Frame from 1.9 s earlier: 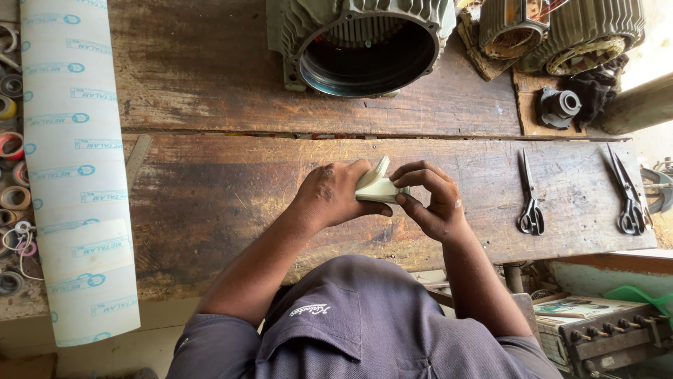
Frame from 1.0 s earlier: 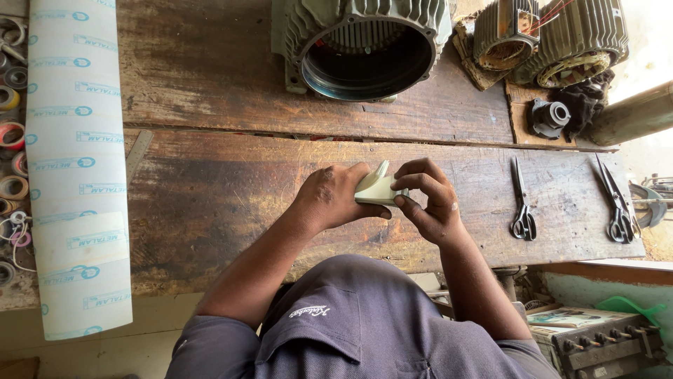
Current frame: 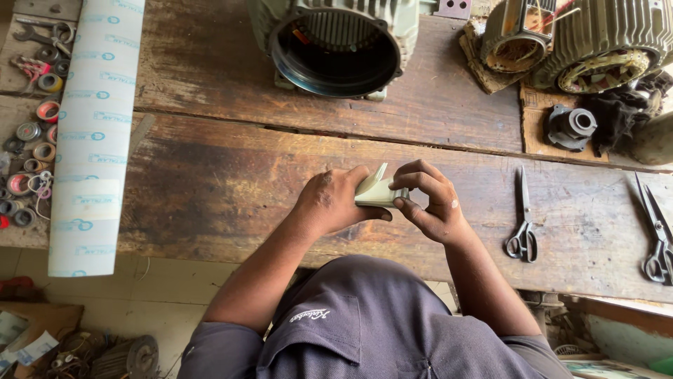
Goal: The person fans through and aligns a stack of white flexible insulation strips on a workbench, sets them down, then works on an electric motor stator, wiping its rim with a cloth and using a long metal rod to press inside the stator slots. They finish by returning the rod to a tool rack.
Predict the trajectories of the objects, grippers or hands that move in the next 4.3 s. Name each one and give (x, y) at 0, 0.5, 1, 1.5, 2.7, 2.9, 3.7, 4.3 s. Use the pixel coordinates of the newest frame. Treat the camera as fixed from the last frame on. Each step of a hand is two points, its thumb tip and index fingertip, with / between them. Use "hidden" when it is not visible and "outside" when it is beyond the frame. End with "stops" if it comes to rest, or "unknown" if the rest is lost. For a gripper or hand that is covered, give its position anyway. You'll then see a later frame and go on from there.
stack of white insulation strips: (376, 191) (445, 203) (461, 203) (466, 204) (474, 201) (477, 201) (407, 191) (418, 186)
left hand: (391, 221)/(361, 186) (455, 230)/(421, 197) (469, 231)/(437, 193) (477, 230)/(443, 195) (484, 226)/(451, 195) (484, 226)/(450, 194) (405, 172)/(414, 186) (422, 182)/(424, 183)
right hand: (396, 202)/(394, 186) (465, 213)/(462, 178) (483, 212)/(484, 197) (488, 213)/(481, 192) (495, 208)/(494, 198) (496, 207)/(497, 181) (447, 205)/(454, 160) (428, 218)/(442, 165)

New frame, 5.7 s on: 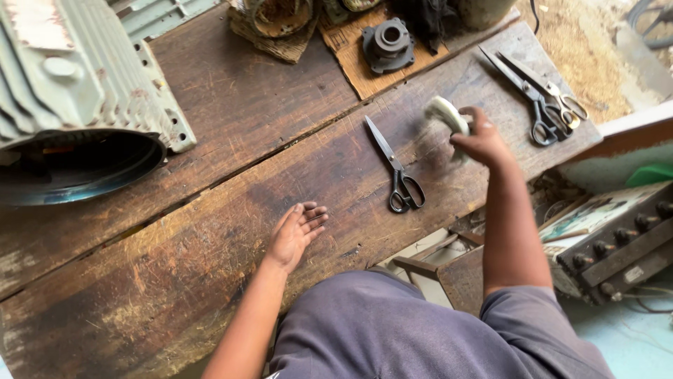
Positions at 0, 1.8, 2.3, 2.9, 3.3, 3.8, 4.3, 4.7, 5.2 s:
stack of white insulation strips: (450, 124) (467, 129) stops
black cloth: (426, 19) (205, 233) (127, 194) (139, 185) (132, 201) (11, 232) outside outside (64, 197)
left hand: (297, 208)/(313, 206) (208, 218)/(232, 199) outside outside (7, 214)/outside outside outside outside outside
right hand: (451, 141)/(460, 115) (237, 241)/(208, 218) (124, 189)/(115, 165) (127, 179)/(128, 160) (145, 189)/(121, 170) (30, 180)/(47, 153) (39, 220)/(40, 182) (37, 199)/(28, 177) (77, 177)/(65, 154)

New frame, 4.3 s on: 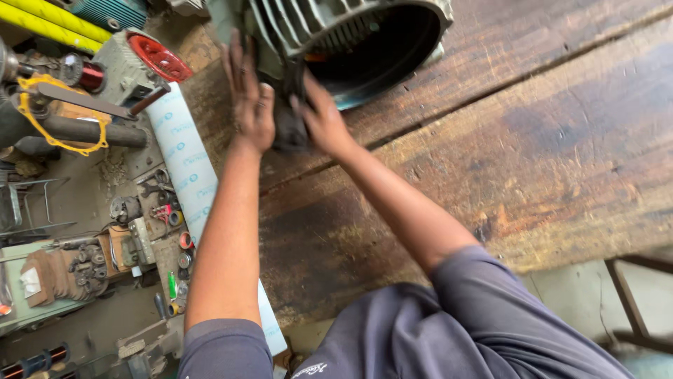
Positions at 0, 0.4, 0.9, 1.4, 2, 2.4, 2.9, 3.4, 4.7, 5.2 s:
black cloth: (291, 116) (296, 107) (351, 67) (296, 156) (323, 58) (358, 145) (446, 18) (332, 147) (391, 98) (391, 124)
left hand: (264, 87)/(251, 37) (266, 84)/(251, 34) (268, 79)/(253, 32) (253, 90)/(248, 40) (258, 91)/(251, 37) (261, 96)/(251, 43) (264, 93)/(259, 44) (263, 95)/(256, 44) (266, 94)/(259, 45) (299, 97)/(258, 41)
right hand: (299, 107)/(307, 61) (310, 78)/(315, 44) (389, 33)/outside (320, 111)/(302, 101) (334, 67)/(349, 42) (370, 137)/(362, 112) (454, 34)/(436, 16) (357, 114)/(358, 95) (382, 73)/(376, 50) (377, 74)/(361, 52)

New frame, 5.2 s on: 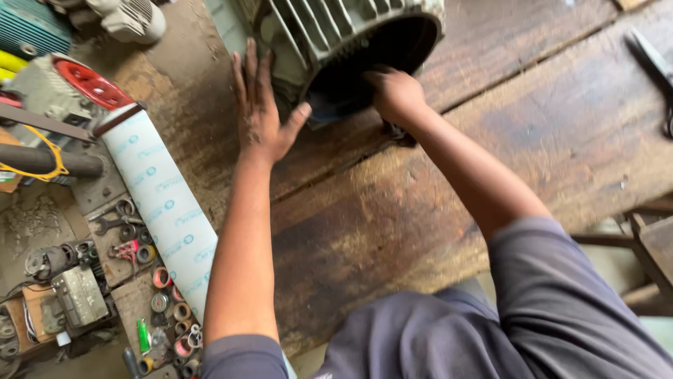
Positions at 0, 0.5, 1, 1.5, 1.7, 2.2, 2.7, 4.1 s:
black cloth: (395, 126) (368, 109) (379, 101) (384, 104) (386, 105) (427, 147) (590, 48) (590, 48)
large green finned motor stator: (336, 44) (336, 44) (336, 44) (336, 44) (336, 44) (336, 44) (333, 10) (416, 92)
left hand: (308, 104)/(267, 51) (308, 101)/(269, 54) (310, 103)/(269, 52) (309, 102)/(268, 52) (314, 102)/(270, 52) (322, 102)/(276, 47) (334, 96)/(271, 88) (429, 201)/(359, 193)
right hand: (373, 84)/(357, 64) (352, 78)/(342, 69) (343, 58)/(335, 45) (311, 37)/(314, 14) (357, 64)/(346, 54) (402, 108)/(389, 90) (474, 61)/outside (541, 95)/(551, 36)

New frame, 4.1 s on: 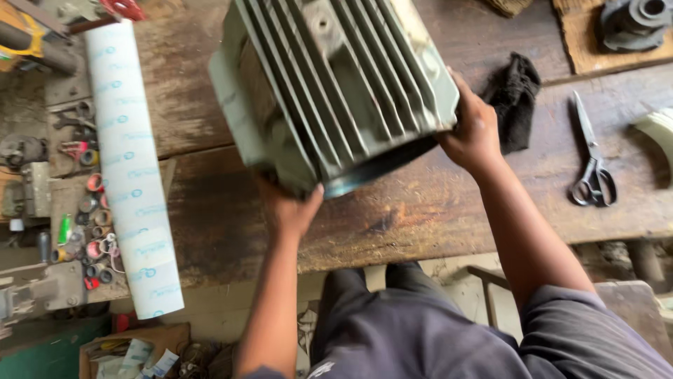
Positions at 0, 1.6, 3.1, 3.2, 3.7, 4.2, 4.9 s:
black cloth: (513, 102) hidden (408, 184) (376, 219) (453, 188) (456, 248) (475, 146)
large green finned motor stator: (336, 84) (373, 185) (351, 172) (355, 168) (362, 171) (362, 156) (353, 133)
left hand: (322, 186)/(262, 158) (352, 271)/(306, 210) (348, 263)/(306, 207) (348, 262)/(306, 206) (349, 265)/(307, 208) (258, 230)/(211, 193) (236, 85)/(257, 74)

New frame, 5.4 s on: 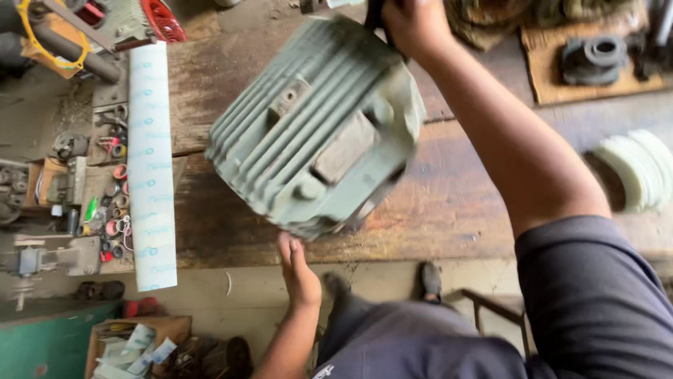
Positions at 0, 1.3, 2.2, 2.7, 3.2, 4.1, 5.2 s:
black cloth: hidden hidden (425, 241) (375, 232) (330, 301) (374, 217) (321, 300)
large green finned motor stator: (318, 128) (324, 200) (307, 244) (325, 255) (324, 249) (319, 241) (318, 235)
left hand: (287, 241)/(282, 223) (243, 241)/(255, 223) (276, 287)/(248, 246) (277, 279)/(249, 249) (271, 273)/(245, 247) (272, 275)/(245, 248) (272, 267)/(249, 244)

